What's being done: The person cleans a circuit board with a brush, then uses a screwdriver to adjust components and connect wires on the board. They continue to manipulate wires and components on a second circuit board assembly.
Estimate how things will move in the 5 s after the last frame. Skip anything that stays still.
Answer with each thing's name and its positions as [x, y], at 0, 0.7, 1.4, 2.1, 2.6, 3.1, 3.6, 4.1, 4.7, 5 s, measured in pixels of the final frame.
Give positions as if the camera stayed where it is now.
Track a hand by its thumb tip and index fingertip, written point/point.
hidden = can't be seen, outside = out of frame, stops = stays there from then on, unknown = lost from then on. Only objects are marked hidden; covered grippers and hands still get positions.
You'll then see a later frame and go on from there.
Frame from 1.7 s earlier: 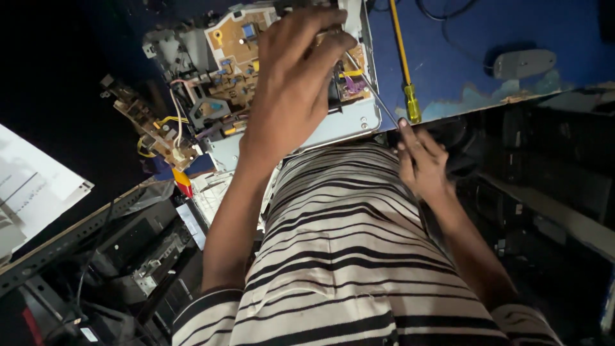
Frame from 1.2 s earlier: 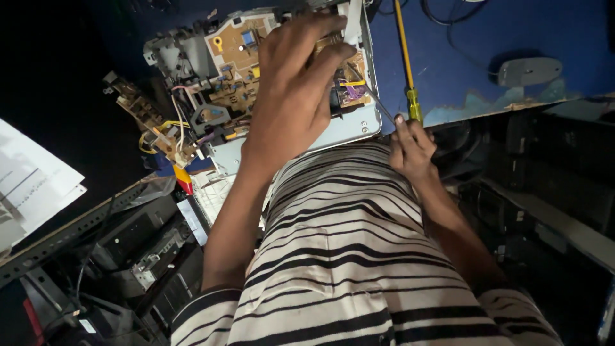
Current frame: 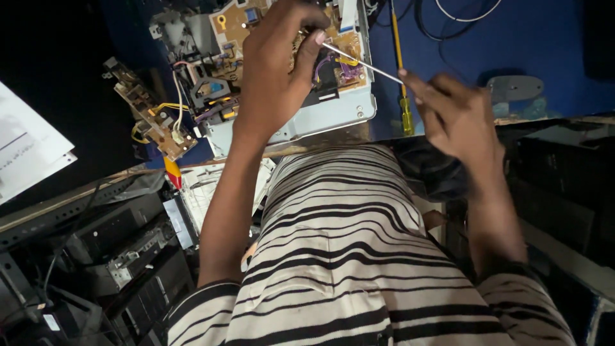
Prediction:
green-handled screwdriver: [379, 71] [381, 50] [434, 28] [465, 99] [434, 102] [419, 117] [431, 122] [424, 117] [406, 120] [399, 123]
bundle of purple and yellow wires: [342, 65] [337, 53] [356, 61] [345, 57] [350, 60] [350, 59] [353, 59] [356, 55] [354, 51] [349, 55]
left hand: [323, 30]/[319, 24] [311, 33]/outside [344, 75]/[342, 59] [319, 68]/[337, 37] [324, 67]/[345, 47] [330, 74]/[337, 51] [333, 64]/[340, 39] [338, 55]/[339, 34] [342, 51]/[343, 37] [353, 59]/[343, 45]
right hand: [426, 94]/[405, 72] [389, 69]/[389, 68] [434, 82]/[421, 79] [524, 114]/[515, 101] [469, 109]/[463, 110] [451, 139]/[450, 137] [477, 158]/[471, 143] [462, 153]/[460, 146] [437, 163]/[435, 158] [422, 160]/[421, 157]

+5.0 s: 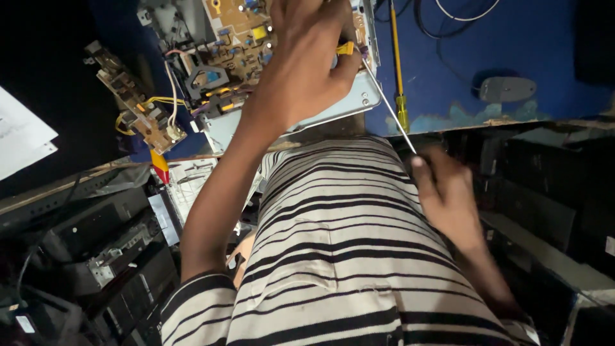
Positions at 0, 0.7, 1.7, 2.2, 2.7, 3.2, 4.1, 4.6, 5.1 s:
green-handled screwdriver: [397, 121] [383, 102] [448, 52] [458, 53] [444, 90] [442, 80] [417, 65] [387, 68] [387, 68]
bundle of purple and yellow wires: [352, 49] [348, 52] [350, 33] [355, 43] [352, 55] [342, 54] [347, 68] [346, 52] [347, 51]
left hand: [355, 54]/[346, 38] [343, 60]/[338, 36] [339, 50]/[348, 21] [341, 58]/[336, 34] [327, 67]/[346, 41] [312, 61]/[348, 46] [333, 74]/[338, 59] [333, 61]/[334, 43] [334, 59]/[335, 44]
right hand: [419, 159]/[418, 156] [393, 126]/[392, 141] [424, 98]/[407, 111] [439, 104]/[419, 115] [489, 112]/[486, 117] [502, 88]/[511, 90] [425, 102]/[426, 85] [361, 70]/[374, 62] [362, 62]/[377, 55]

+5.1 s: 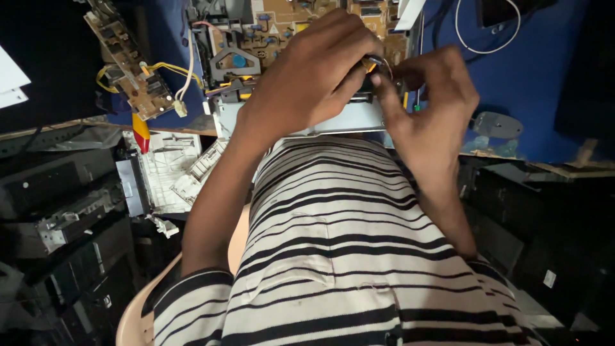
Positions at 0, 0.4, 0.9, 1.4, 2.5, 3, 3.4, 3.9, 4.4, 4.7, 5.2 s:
bundle of purple and yellow wires: [375, 66] [378, 58] [379, 60] [382, 57] [394, 62] [385, 59] [386, 56] [386, 53] [387, 47] [386, 43] [397, 28]
left hand: [360, 72]/[367, 58] [361, 67]/[368, 49] [358, 64]/[376, 49] [360, 57]/[376, 43] [377, 77]/[381, 48] [374, 62]/[380, 38] [375, 61]/[382, 24] [377, 58]/[385, 20] [380, 57]/[387, 14] [377, 48]/[393, 21] [387, 38]/[395, 16]
right hand: [384, 79]/[401, 76] [389, 77]/[397, 72] [390, 64]/[403, 61] [384, 73]/[390, 78] [420, 56]/[430, 63] [386, 82]/[400, 64] [388, 76]/[399, 64] [379, 82]/[389, 78] [396, 68]/[402, 69] [400, 69]/[411, 67] [401, 59]/[404, 55]

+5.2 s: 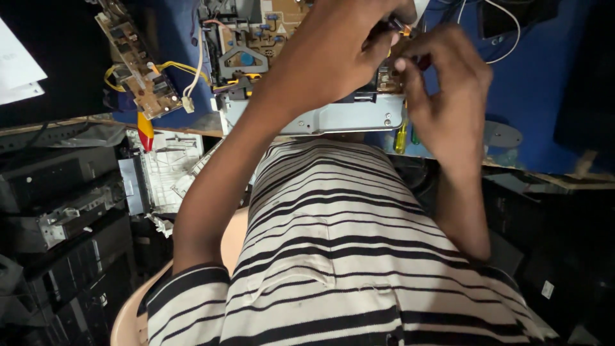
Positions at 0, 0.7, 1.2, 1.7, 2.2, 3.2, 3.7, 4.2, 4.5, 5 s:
bundle of purple and yellow wires: [402, 33] [383, 55] [377, 61] [385, 79] [381, 94] [382, 91] [379, 88] [380, 86] [379, 90] [379, 91]
left hand: [391, 42]/[400, 20] [356, 97]/[366, 70] [355, 105]/[361, 85] [353, 85]/[365, 68] [342, 92]/[371, 61] [334, 85]/[336, 74] [344, 94]/[345, 83] [347, 90]/[345, 81] [341, 103]/[343, 97] [338, 102]/[342, 96]
right hand: [404, 63]/[408, 59] [395, 48]/[397, 38] [397, 77]/[406, 72] [403, 96]/[414, 97] [398, 111]/[403, 102] [395, 108]/[404, 105] [385, 103]/[400, 109] [391, 103]/[402, 106] [389, 108]/[399, 110] [388, 107]/[396, 108]

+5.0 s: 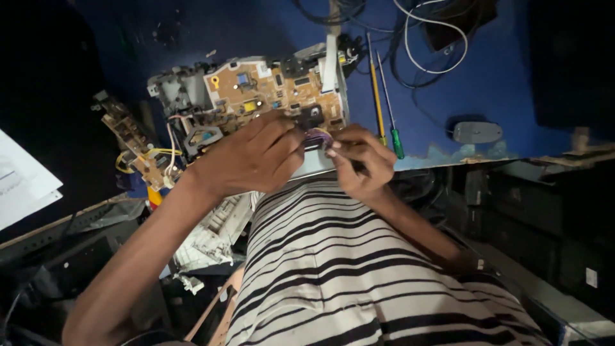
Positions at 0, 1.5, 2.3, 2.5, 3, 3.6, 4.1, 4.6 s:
yellow screwdriver: [378, 104] [378, 104] [378, 104] [388, 122] [389, 119] stops
bundle of purple and yellow wires: [318, 136] [290, 175] [278, 167] stops
left hand: [287, 152]/[288, 148] [299, 167]/[294, 149] [287, 156]/[285, 142] [287, 155]/[285, 143] [285, 161]/[285, 145] [292, 154]/[288, 142] stops
right hand: [331, 145]/[338, 144] [308, 198]/[305, 186] [429, 101]/[452, 83] [385, 145]/[427, 123] [362, 142]/[401, 114] [366, 134]/[403, 108] [373, 126]/[398, 110] [377, 127]/[386, 125]

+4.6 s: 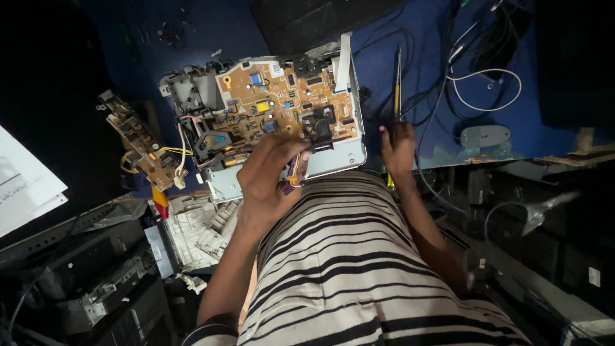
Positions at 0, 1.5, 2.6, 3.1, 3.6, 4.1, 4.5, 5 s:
yellow screwdriver: [396, 115] [357, 132] [357, 132] [357, 132] [357, 132] hidden hidden hidden
bundle of purple and yellow wires: [296, 169] [320, 143] [321, 141] [301, 134] [304, 138] [302, 163] [296, 178] [292, 175]
grey triangular plastic bracket: [214, 140] [214, 140] [214, 140] [214, 140] [214, 140] [232, 128] [206, 110] [230, 94]
left hand: [307, 156]/[304, 142] [259, 163]/[257, 151] [259, 167]/[259, 153] [248, 168]/[244, 162] [206, 167]/[200, 155] [221, 146]/[222, 115] [203, 119]/[195, 91] [223, 100]/[201, 70]
right hand: [383, 127]/[391, 125] [300, 136]/[287, 131] [318, 145]/[304, 133] [292, 127]/[272, 116] [286, 134]/[283, 133] [267, 151]/[261, 141] [272, 151]/[253, 140] [269, 146]/[260, 139]

